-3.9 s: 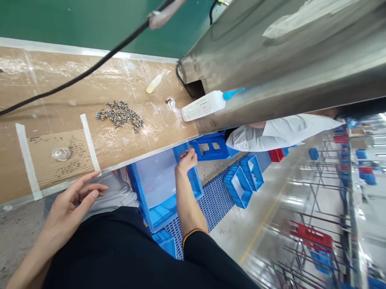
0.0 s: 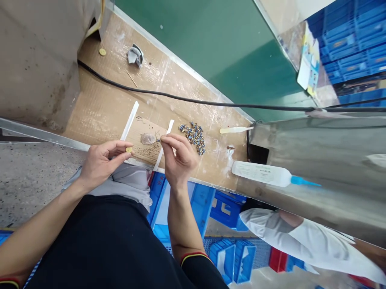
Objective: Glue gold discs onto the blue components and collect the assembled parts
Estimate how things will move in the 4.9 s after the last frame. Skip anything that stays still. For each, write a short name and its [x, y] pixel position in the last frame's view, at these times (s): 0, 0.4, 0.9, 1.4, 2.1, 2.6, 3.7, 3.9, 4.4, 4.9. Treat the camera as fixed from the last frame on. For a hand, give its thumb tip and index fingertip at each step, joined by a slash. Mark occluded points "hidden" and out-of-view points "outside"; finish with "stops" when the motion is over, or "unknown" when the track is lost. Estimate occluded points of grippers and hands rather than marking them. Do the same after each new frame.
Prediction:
gold disc: [129, 149] [129, 150] [129, 151] [129, 151] [129, 150] [136, 156] [137, 162] [138, 163] [141, 166] [144, 168]
small blue and gold component: [159, 140] [153, 139] [152, 140] [153, 140] [155, 140] [146, 156] [141, 162] [140, 163] [141, 165] [146, 172]
left hand: [135, 153]/[133, 145] [133, 154]/[133, 147] [132, 154]/[133, 146] [132, 155]/[133, 147] [133, 154]/[133, 146] [138, 161]/[140, 152] [138, 165]/[144, 156] [137, 166]/[146, 158] [138, 166]/[147, 158] [139, 167]/[147, 163]
right hand: [165, 141]/[159, 140] [161, 141]/[152, 140] [160, 142]/[152, 140] [161, 141]/[153, 141] [161, 143]/[152, 140] [154, 158]/[151, 158] [147, 164]/[143, 163] [147, 166]/[142, 165] [148, 167]/[142, 167] [151, 176]/[153, 173]

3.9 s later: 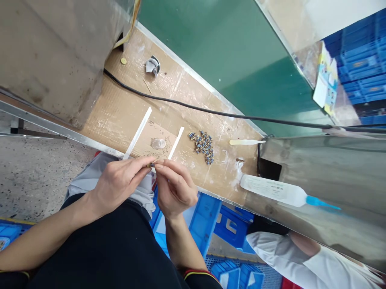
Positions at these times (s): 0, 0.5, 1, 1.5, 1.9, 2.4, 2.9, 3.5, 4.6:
gold disc: [150, 165] [153, 167] [156, 169] [157, 170] hidden hidden hidden hidden hidden
small blue and gold component: [153, 165] [153, 167] [158, 174] [158, 176] [165, 178] [191, 189] [201, 194] hidden hidden
left hand: [149, 167]/[158, 160] [150, 167]/[160, 160] [151, 169]/[160, 165] [152, 170]/[166, 162] [156, 172]/[178, 165] [171, 176]/[169, 160] [184, 187]/[174, 165] [182, 186]/[169, 164] [174, 181]/[165, 163]
right hand: [158, 168]/[155, 166] [159, 170]/[156, 168] [162, 179]/[167, 175] [160, 171]/[164, 169] [166, 173]/[169, 172] [172, 180]/[172, 178] [208, 190]/[203, 188] [202, 180]/[205, 182] [239, 185]/[229, 182]

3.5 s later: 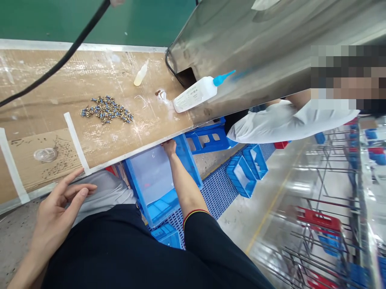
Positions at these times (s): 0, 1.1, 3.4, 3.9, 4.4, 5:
left hand: [91, 186]/[83, 169] [80, 188]/[78, 173] outside outside/[3, 202] outside/[8, 197] outside/[8, 198]
right hand: [160, 137]/[164, 136] [152, 131]/[150, 134] [47, 163]/[40, 165] stops

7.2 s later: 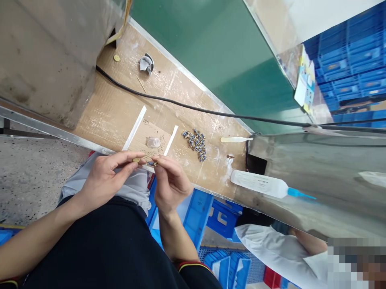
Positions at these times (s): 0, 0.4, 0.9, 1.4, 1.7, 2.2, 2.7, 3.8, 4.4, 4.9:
gold disc: [136, 160] [134, 165] [138, 166] [141, 165] [142, 167] [142, 168] [142, 169] [143, 174] [144, 170] [154, 177]
small blue and gold component: [152, 162] [165, 159] [166, 157] [156, 168] [149, 169] [147, 169] [146, 169] [145, 176] [145, 175] [152, 182]
left hand: [141, 162]/[145, 155] [138, 166]/[137, 166] [147, 167]/[147, 164] [146, 169]/[150, 158] [145, 171]/[152, 160] [144, 172]/[152, 160] [141, 172]/[152, 160] [139, 175]/[151, 170] [139, 173]/[152, 162] [143, 176]/[170, 162]
right hand: [156, 165]/[155, 162] [166, 158]/[165, 153] [165, 158]/[161, 156] [160, 168]/[161, 166] [154, 170]/[153, 166] [152, 170]/[152, 166] [152, 170]/[151, 167] [150, 180]/[151, 179] [149, 182]/[152, 178] [153, 173]/[150, 174]

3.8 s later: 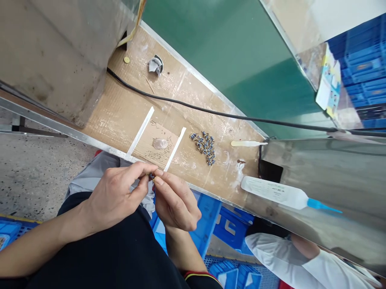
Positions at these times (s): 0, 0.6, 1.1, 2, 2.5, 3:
gold disc: [150, 174] [151, 170] [160, 178] [172, 187] hidden hidden
small blue and gold component: [152, 177] [152, 175] [159, 183] [172, 188] hidden hidden
left hand: [145, 175]/[157, 171] [145, 173]/[159, 163] [149, 176]/[178, 163] [178, 191]/[183, 171] [178, 198]/[177, 174] unknown
right hand: [156, 181]/[158, 180] [155, 183]/[160, 178] [159, 174]/[157, 175] [165, 184]/[168, 183] [211, 188]/[208, 189] [204, 182]/[206, 184]

